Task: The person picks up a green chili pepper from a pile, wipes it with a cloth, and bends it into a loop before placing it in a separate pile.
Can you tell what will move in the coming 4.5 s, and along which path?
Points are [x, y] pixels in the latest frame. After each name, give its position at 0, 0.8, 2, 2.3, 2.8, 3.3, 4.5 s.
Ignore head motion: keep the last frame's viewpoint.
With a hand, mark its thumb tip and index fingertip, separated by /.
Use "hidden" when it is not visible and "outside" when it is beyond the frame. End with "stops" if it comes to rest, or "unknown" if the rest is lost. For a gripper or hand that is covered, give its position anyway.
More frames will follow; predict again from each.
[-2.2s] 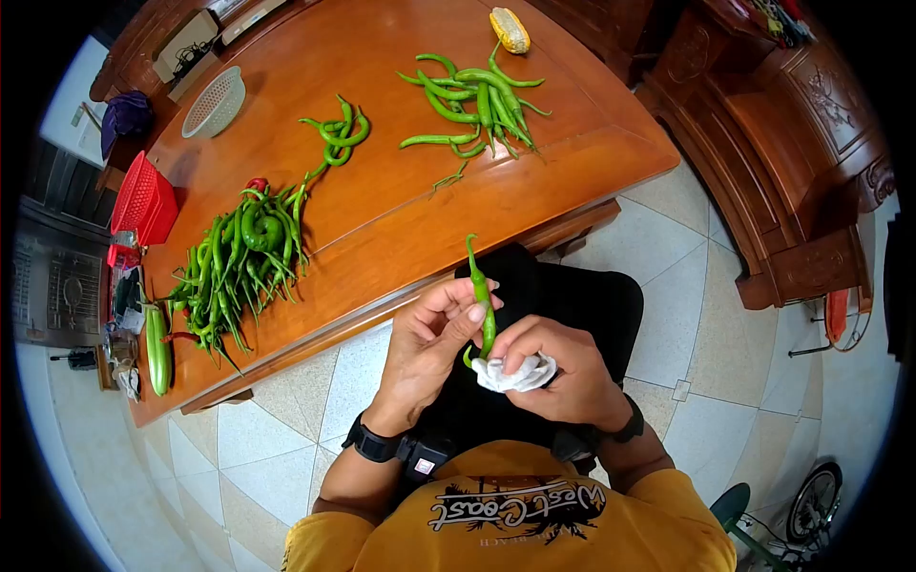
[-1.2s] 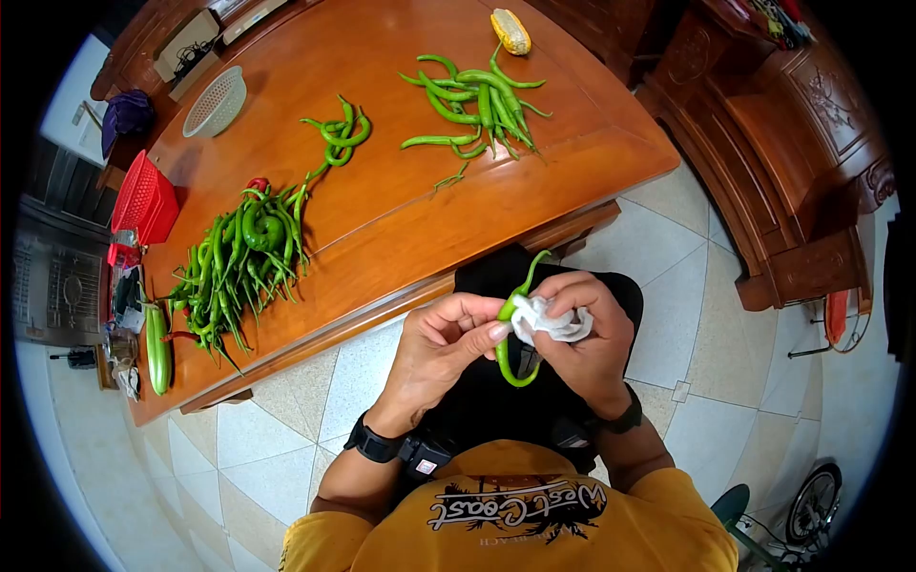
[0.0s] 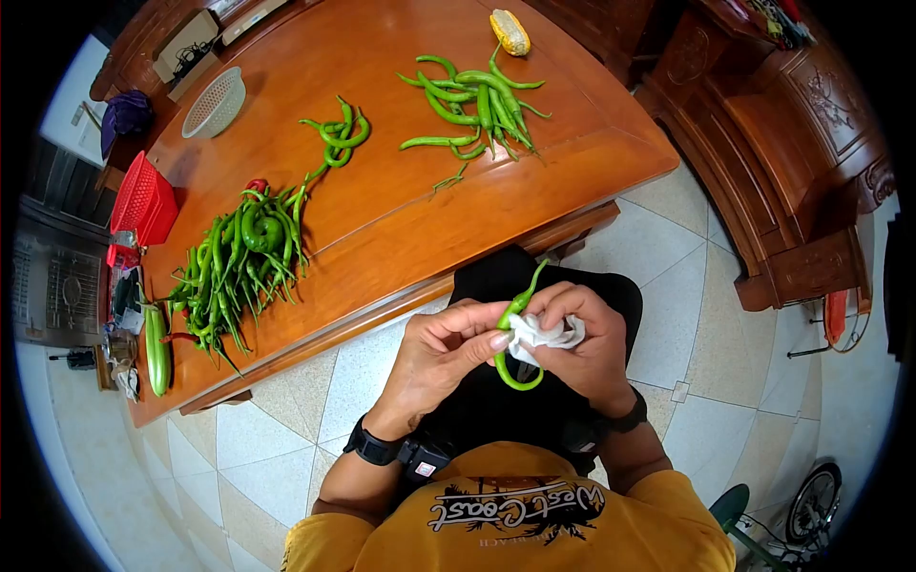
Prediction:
hooked green chili pepper: [502, 340] [507, 324] [481, 305] [475, 301] [490, 313] [489, 315] [492, 322]
white cloth: [544, 335] [547, 327] [550, 311] [540, 323] [553, 326] [529, 346] [532, 342]
left hand: [506, 338]/[513, 307] [515, 350]/[517, 307] [483, 321]/[488, 282] [477, 314]/[482, 275] [488, 325]/[492, 283] stops
right hand: [525, 346]/[541, 327] [525, 332]/[545, 316] [537, 316]/[548, 299] [527, 329]/[539, 313] [539, 335]/[557, 315] [517, 361]/[530, 336] [510, 351]/[531, 334]

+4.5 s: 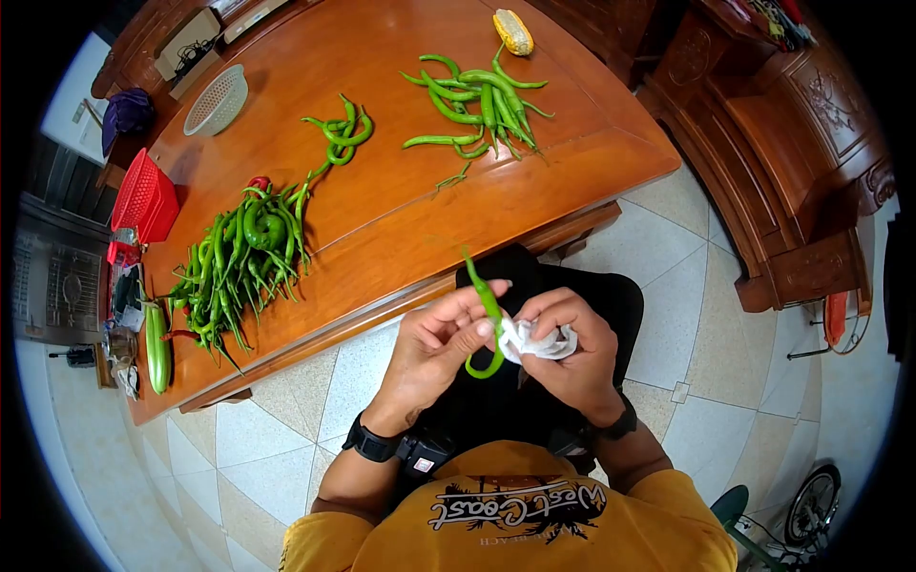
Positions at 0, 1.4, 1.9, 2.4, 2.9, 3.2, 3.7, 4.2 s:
hooked green chili pepper: [495, 320] [510, 339] [493, 315] [494, 317] [469, 297] [476, 305] [507, 316] [515, 310]
white cloth: [535, 340] [554, 323] [531, 362] [540, 335] [569, 330] [560, 316] [550, 329] [549, 330]
left hand: [492, 325]/[498, 286] [508, 340]/[520, 301] [490, 319]/[499, 295] [488, 318]/[494, 297] [473, 305]/[470, 298] [485, 318]/[480, 307] [507, 339]/[509, 325] [515, 348]/[515, 333]
right hand: [513, 349]/[535, 332] [532, 326]/[554, 313] [516, 377]/[528, 356] [523, 341]/[539, 322] [552, 335]/[578, 318] [538, 320]/[556, 308] [526, 335]/[544, 317] [532, 335]/[549, 319]

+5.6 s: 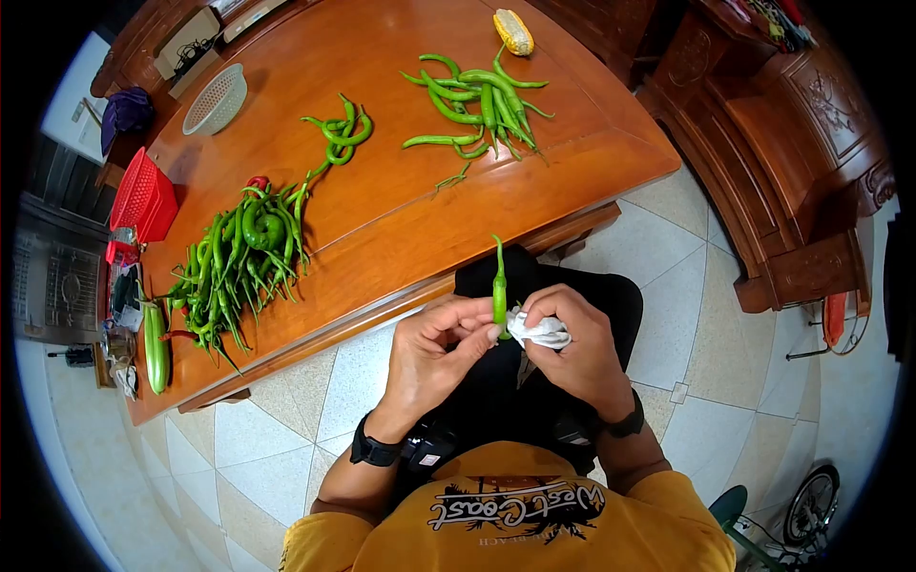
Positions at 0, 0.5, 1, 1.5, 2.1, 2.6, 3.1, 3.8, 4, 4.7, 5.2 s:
hooked green chili pepper: [499, 306] [506, 305] [507, 303] [513, 304] [517, 315] [504, 302] [500, 307] [507, 304] [502, 305] [511, 318] [498, 304]
white cloth: [540, 330] [540, 337] [537, 336] [543, 334] [557, 323] [531, 343] [546, 327] [533, 349] [537, 335] [552, 323] [532, 342]
right hand: [529, 338]/[534, 318] [526, 346]/[533, 324] [529, 342]/[535, 319] [532, 340]/[538, 319] [538, 326]/[553, 309] [523, 350]/[527, 334] [534, 335]/[541, 314] [520, 359]/[528, 338] [529, 344]/[535, 324] [533, 326]/[549, 308] [522, 349]/[529, 330]

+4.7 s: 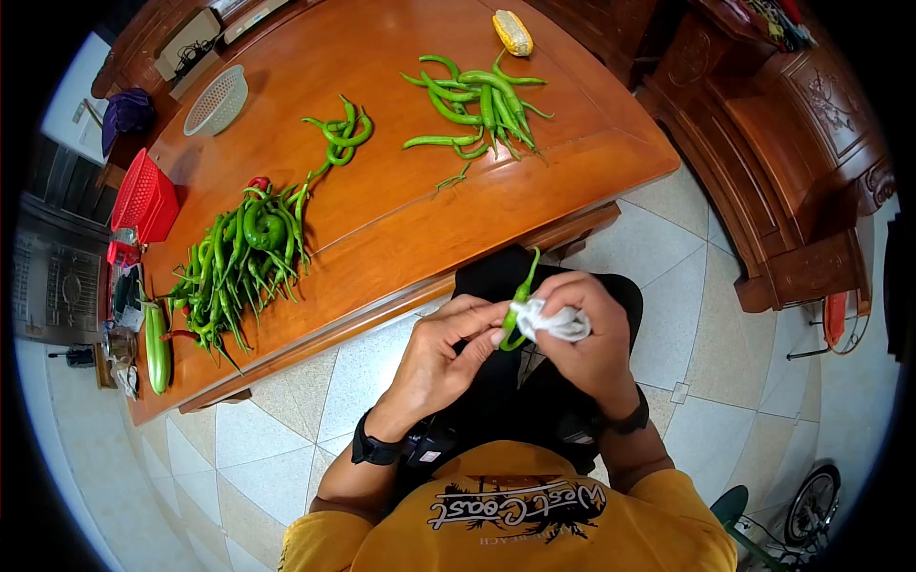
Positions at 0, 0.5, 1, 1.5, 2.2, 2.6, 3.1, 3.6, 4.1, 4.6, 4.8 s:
hooked green chili pepper: [511, 317] [497, 304] [514, 309] [504, 326] [505, 333] [494, 323] [277, 265] hidden hidden hidden hidden
white cloth: [551, 322] [532, 341] [541, 338] [543, 336] [545, 327] [529, 341] [521, 349] [528, 337] [547, 325] [572, 308] [579, 310]
C-shaped green chili pepper: [351, 142] [351, 142] [351, 142] [351, 142] [351, 142] [351, 142] [351, 142] [351, 142] [351, 142] [354, 138] [381, 150]
tangle of curly green chili peppers: [339, 137] [339, 137] [339, 137] [339, 137] [339, 137] [339, 137] [339, 137] [339, 137] [339, 137] [349, 128] [388, 136]
left hand: [503, 337]/[513, 308] [490, 324]/[498, 294] [508, 347]/[516, 304] [504, 343]/[512, 302] [499, 344]/[516, 306] [490, 337]/[502, 297] [274, 269]/[261, 231] [181, 266]/[176, 252] [308, 182]/[301, 153] [345, 144]/[351, 130] [376, 157]/[386, 140]
right hand: [533, 326]/[548, 307] [522, 349]/[528, 329] [522, 345]/[534, 325] [529, 343]/[542, 322] [528, 334]/[542, 316] [511, 347]/[524, 331] [507, 359]/[520, 340] [516, 347]/[529, 329] [528, 334]/[546, 317] [555, 318]/[571, 298] [565, 321]/[581, 301]

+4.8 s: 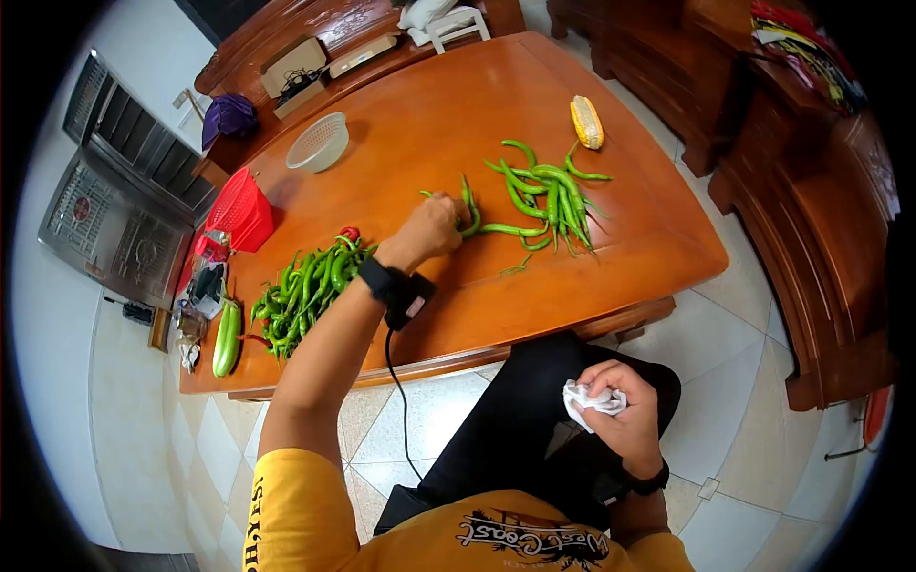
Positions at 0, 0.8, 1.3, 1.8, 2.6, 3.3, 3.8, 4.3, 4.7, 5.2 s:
white cloth: [591, 400] [579, 418] [595, 396] [586, 391] [552, 419] [545, 427] [596, 408] [577, 423] [550, 429] [569, 407]
C-shaped green chili pepper: [458, 229] [442, 225] [554, 402] [550, 410] [558, 397] [554, 388] [538, 416] [539, 411] [541, 385] [531, 405]
tangle of curly green chili peppers: [464, 219] [469, 261] stops
left hand: [452, 235]/[463, 220] [431, 237]/[423, 219] [529, 399]/[538, 364] [530, 423]/[539, 382] [528, 413]/[544, 374] [525, 398]/[534, 358] [515, 404]/[532, 371] [517, 397]/[533, 360] [526, 408]/[532, 391] [510, 384]/[523, 379]
right hand: [578, 407]/[594, 393] [566, 421]/[581, 410] [580, 390]/[596, 387] [575, 391]/[585, 382] [541, 424]/[550, 410] [536, 434]/[543, 419] [581, 404]/[598, 395] [548, 426]/[574, 403] [528, 419]/[540, 411] [559, 412]/[560, 393]

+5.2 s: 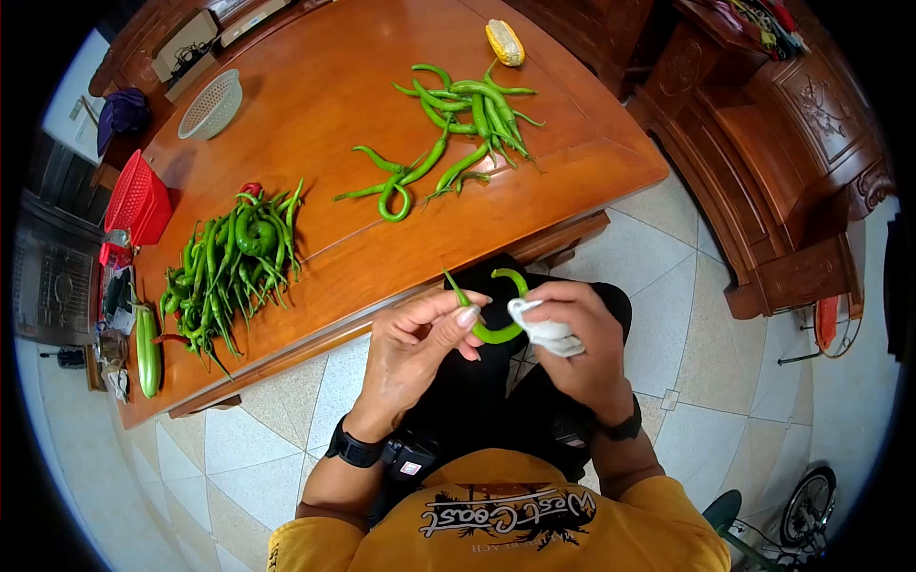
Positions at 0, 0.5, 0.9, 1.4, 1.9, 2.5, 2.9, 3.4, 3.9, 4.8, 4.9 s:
white cloth: [545, 329] [542, 325] [546, 332] [543, 324] [568, 320] [519, 356] [549, 319] [556, 308] [525, 356] [542, 334] [550, 329]
C-shaped green chili pepper: [502, 335] [503, 367] [503, 366] [507, 369] [506, 369] [510, 313] [506, 324] [519, 328] [517, 290] [543, 284] [541, 288]
left hand: [474, 313]/[486, 306] [483, 329]/[499, 322] [481, 323]/[496, 320] [487, 324]/[501, 320] [492, 330]/[504, 323] [481, 316]/[492, 301] [472, 313]/[485, 302] [475, 318]/[487, 309] [459, 303]/[476, 303] [492, 332]/[500, 313] [491, 333]/[501, 317]
right hand: [532, 338]/[533, 313] [533, 329]/[531, 309] [534, 337]/[532, 317] [533, 332]/[530, 314] [548, 326]/[555, 305] [510, 366]/[503, 344] [540, 328]/[539, 303] [546, 317]/[545, 291] [514, 363]/[507, 341] [527, 333]/[518, 296] [536, 328]/[526, 291]

